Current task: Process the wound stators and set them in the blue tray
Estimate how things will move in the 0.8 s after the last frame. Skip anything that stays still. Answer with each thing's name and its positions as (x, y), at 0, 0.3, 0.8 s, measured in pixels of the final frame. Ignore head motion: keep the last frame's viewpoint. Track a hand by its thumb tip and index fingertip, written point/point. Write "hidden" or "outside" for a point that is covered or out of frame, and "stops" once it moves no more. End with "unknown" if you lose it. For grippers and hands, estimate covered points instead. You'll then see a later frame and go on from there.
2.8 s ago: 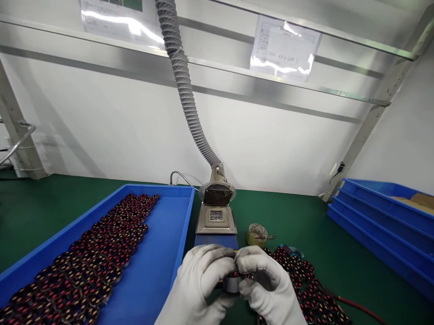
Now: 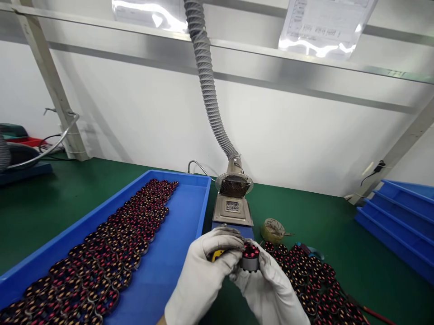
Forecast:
left hand: (237, 253)/(244, 249) (240, 246)/(237, 229) (245, 242)/(238, 227)
right hand: (260, 259)/(247, 242) (246, 266)/(259, 254) (249, 262)/(261, 261)

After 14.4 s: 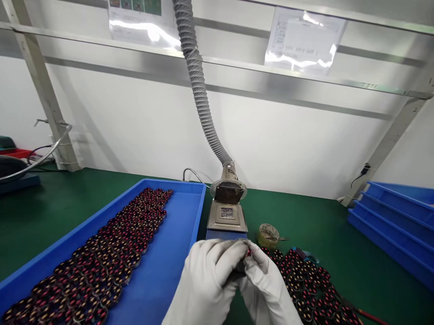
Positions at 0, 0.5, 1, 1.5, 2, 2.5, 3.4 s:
wound stator with red coils: (243, 260) (239, 261) (230, 270) (238, 264) (241, 266) stops
left hand: (231, 266)/(244, 249) (220, 255)/(224, 243) (221, 247)/(223, 251) (215, 244)/(216, 241) (252, 282)/(249, 257) (230, 268)/(235, 263) (233, 249)/(227, 234)
right hand: (243, 259)/(239, 243) (250, 256)/(233, 249) (240, 260)/(228, 249) (249, 260)/(236, 249) (254, 255)/(242, 249) (252, 261)/(236, 248) (238, 276)/(247, 273)

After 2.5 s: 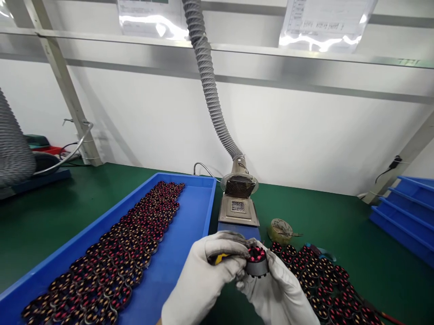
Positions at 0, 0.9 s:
left hand: (245, 260)/(250, 256) (247, 241)/(240, 227)
right hand: (267, 255)/(250, 241) (252, 269)/(262, 266)

